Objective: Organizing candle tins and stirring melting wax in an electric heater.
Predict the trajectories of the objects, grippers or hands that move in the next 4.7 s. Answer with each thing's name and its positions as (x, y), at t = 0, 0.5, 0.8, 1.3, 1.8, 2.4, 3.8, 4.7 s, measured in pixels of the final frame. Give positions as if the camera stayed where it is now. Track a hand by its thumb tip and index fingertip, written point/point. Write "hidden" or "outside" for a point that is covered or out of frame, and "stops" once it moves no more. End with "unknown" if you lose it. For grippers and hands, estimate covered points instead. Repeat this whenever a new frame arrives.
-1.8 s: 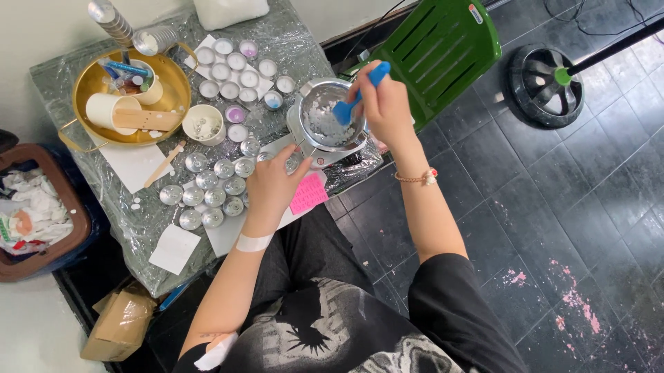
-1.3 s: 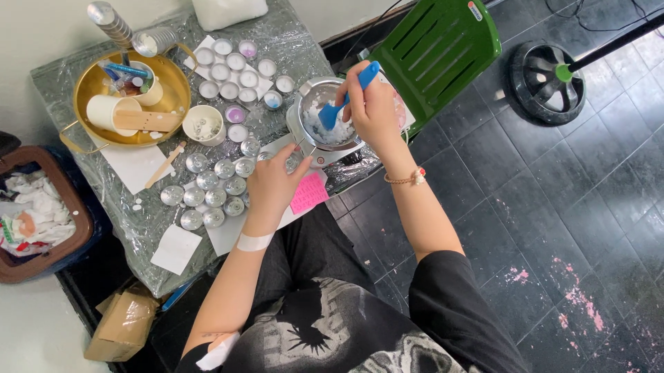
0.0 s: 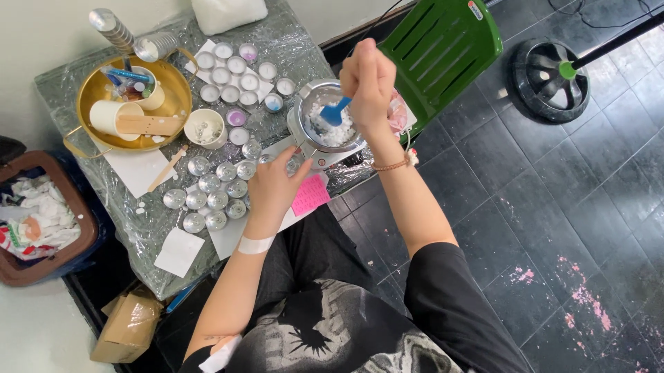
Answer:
blue plastic spatula: (343, 104) (363, 94) (356, 100) (350, 97) (339, 101) (337, 117) (334, 111) (345, 106)
right hand: (370, 45)/(363, 78) (407, 37)/(393, 71) (383, 44)/(373, 74) (370, 43)/(365, 77) (353, 50)/(352, 83) (350, 63)/(352, 99) (353, 35)/(352, 75) (364, 48)/(365, 82)

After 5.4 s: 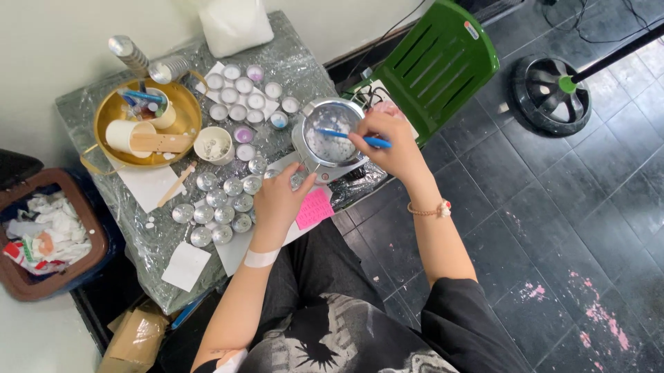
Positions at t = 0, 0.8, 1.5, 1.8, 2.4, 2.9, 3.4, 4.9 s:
blue plastic spatula: (353, 137) (345, 126) (345, 120) (359, 110) (362, 134) (338, 100) (356, 126) (371, 128)
right hand: (351, 133)/(363, 135) (332, 114)/(350, 119) (337, 107)/(351, 119) (350, 87)/(363, 99) (358, 98)/(365, 128) (327, 71)/(334, 93) (349, 98)/(354, 120) (367, 113)/(371, 118)

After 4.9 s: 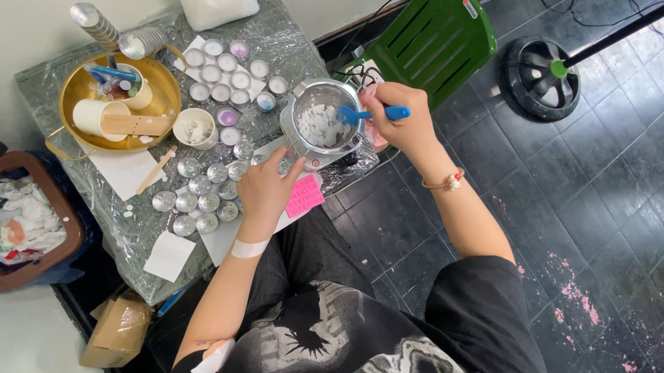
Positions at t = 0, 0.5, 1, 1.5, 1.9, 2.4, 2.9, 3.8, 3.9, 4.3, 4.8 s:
blue plastic spatula: (369, 114) (342, 124) (350, 84) (341, 93) (337, 109) (333, 109) (340, 103) (347, 102) (353, 107) (354, 110) (339, 115)
right hand: (365, 97)/(369, 103) (324, 95)/(343, 125) (339, 52)/(346, 79) (333, 70)/(338, 90) (330, 86)/(334, 106) (324, 84)/(328, 105) (335, 81)/(340, 98) (338, 83)/(344, 96) (345, 79)/(350, 100) (346, 81)/(351, 104) (333, 96)/(336, 110)

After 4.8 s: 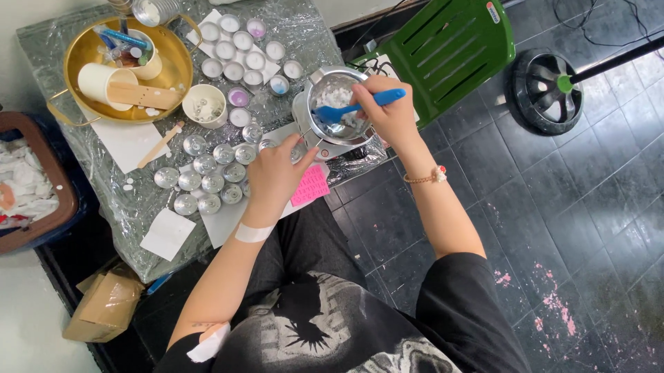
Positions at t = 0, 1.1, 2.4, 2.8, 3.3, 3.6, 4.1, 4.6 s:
blue plastic spatula: (358, 107) (360, 111) (358, 117) (379, 110) (369, 83) (386, 106) (349, 100) (375, 82)
right hand: (355, 86)/(356, 102) (359, 83)/(361, 108) (354, 94)/(357, 114) (377, 84)/(380, 102) (355, 69)/(369, 73) (384, 76)/(388, 96) (337, 72)/(351, 96) (370, 50)/(377, 79)

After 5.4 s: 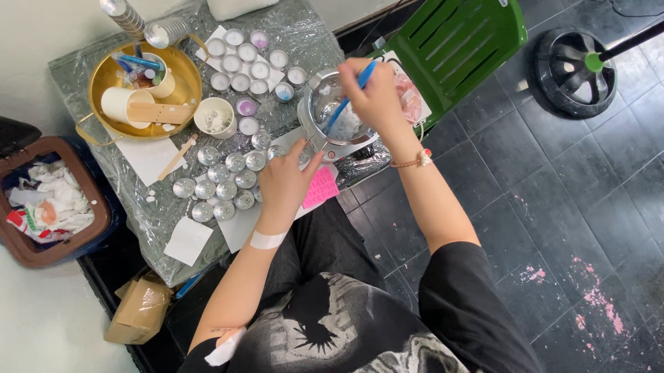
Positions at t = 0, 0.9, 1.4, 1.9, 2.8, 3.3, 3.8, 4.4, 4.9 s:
blue plastic spatula: (350, 96) (375, 93) (359, 95) (369, 96) (373, 82) (391, 89) (356, 88) (370, 82) (360, 107)
right hand: (340, 67)/(346, 89) (373, 58)/(371, 85) (347, 100)/(362, 94) (367, 102)/(372, 92) (373, 81)/(376, 70) (394, 67)/(407, 81) (354, 69)/(362, 74) (367, 66)/(376, 70) (356, 99)/(361, 98)

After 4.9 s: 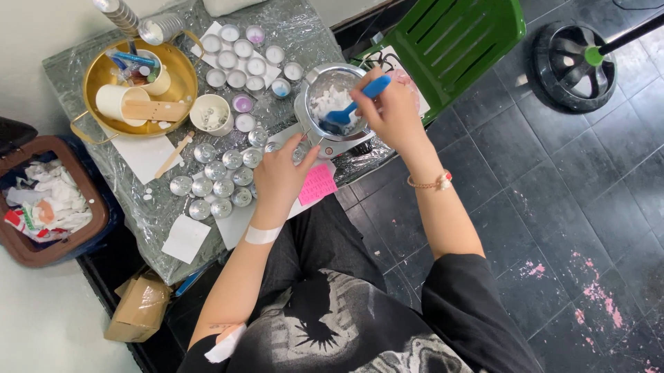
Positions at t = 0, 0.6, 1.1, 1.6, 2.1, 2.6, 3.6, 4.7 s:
blue plastic spatula: (357, 103) (368, 97) (363, 92) (365, 96) (370, 101) (371, 89) (366, 91) (349, 82)
right hand: (353, 95)/(358, 94) (365, 83)/(371, 86) (365, 86)/(363, 90) (369, 78)/(366, 92) (364, 91)/(371, 94) (367, 81)/(372, 84) (360, 74)/(362, 79) (336, 65)/(347, 75)

